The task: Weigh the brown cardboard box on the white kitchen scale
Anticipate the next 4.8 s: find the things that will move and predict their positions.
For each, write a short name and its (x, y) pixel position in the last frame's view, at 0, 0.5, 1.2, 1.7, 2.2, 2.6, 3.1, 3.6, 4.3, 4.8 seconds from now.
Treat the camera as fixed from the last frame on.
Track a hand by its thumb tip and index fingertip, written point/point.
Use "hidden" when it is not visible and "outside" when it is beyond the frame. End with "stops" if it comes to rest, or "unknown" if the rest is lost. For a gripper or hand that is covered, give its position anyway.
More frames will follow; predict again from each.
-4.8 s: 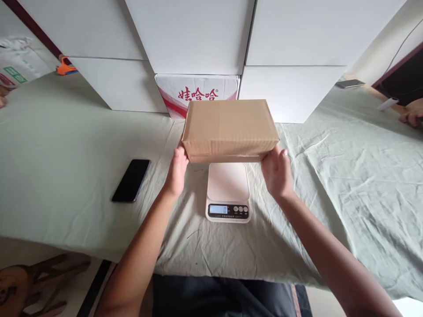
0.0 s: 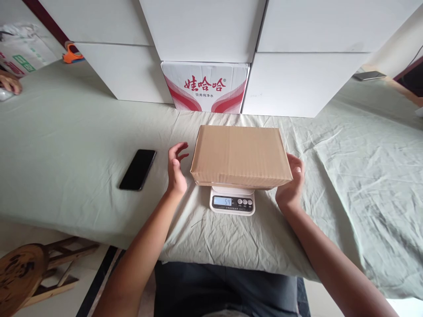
brown cardboard box: (241, 158) (241, 158) (241, 158) (241, 158) (241, 158) (240, 157) (237, 156) (241, 116) (236, 126) (235, 126)
left hand: (172, 161)/(183, 145) (175, 158)/(184, 152) (177, 161)/(186, 155) (173, 163)/(185, 149) (179, 180)/(188, 155) (185, 183)/(198, 161) (185, 182)/(198, 162) (191, 132)/(204, 123) (202, 133)/(206, 123) (190, 131)/(190, 122)
right hand: (298, 166)/(285, 157) (296, 167)/(281, 160) (294, 168)/(280, 160) (296, 171)/(281, 155) (300, 183)/(284, 156) (290, 186)/(273, 167) unknown

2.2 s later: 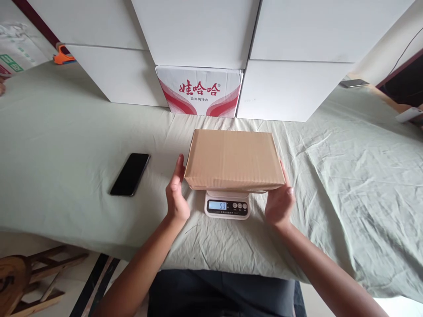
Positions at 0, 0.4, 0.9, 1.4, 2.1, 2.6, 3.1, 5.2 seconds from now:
brown cardboard box: (235, 161) (234, 161) (231, 160) (235, 121) (231, 130) stops
left hand: (172, 185)/(182, 159) (178, 188)/(192, 165) (179, 187)/(192, 166) (185, 137)/(198, 127) (196, 137)/(201, 127) (185, 135)/(185, 126) (187, 135)/(188, 126) (191, 135)/(195, 127)
right hand: (292, 186)/(277, 160) (282, 189)/(266, 170) unknown

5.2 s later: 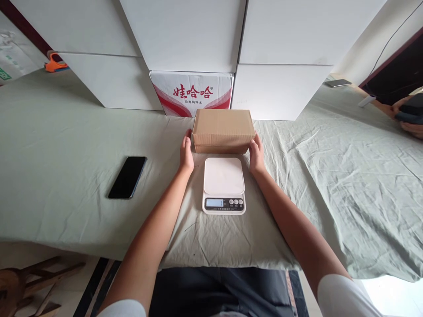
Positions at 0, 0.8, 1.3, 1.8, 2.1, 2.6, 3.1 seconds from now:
brown cardboard box: (223, 130) (223, 130) (223, 130) (224, 131) (225, 123) (231, 155) (228, 159)
left hand: (186, 136)/(190, 128) (186, 137)/(192, 128) (186, 137)/(190, 128) (191, 137)/(196, 129) (181, 138)/(193, 128) (176, 179)/(192, 157) (173, 187)/(180, 161)

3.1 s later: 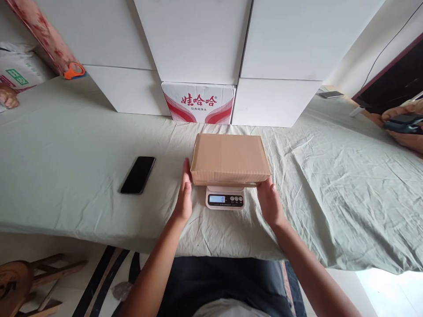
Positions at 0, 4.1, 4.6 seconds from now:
left hand: (183, 182)/(188, 160) (172, 149)/(181, 142) (182, 169)/(186, 147)

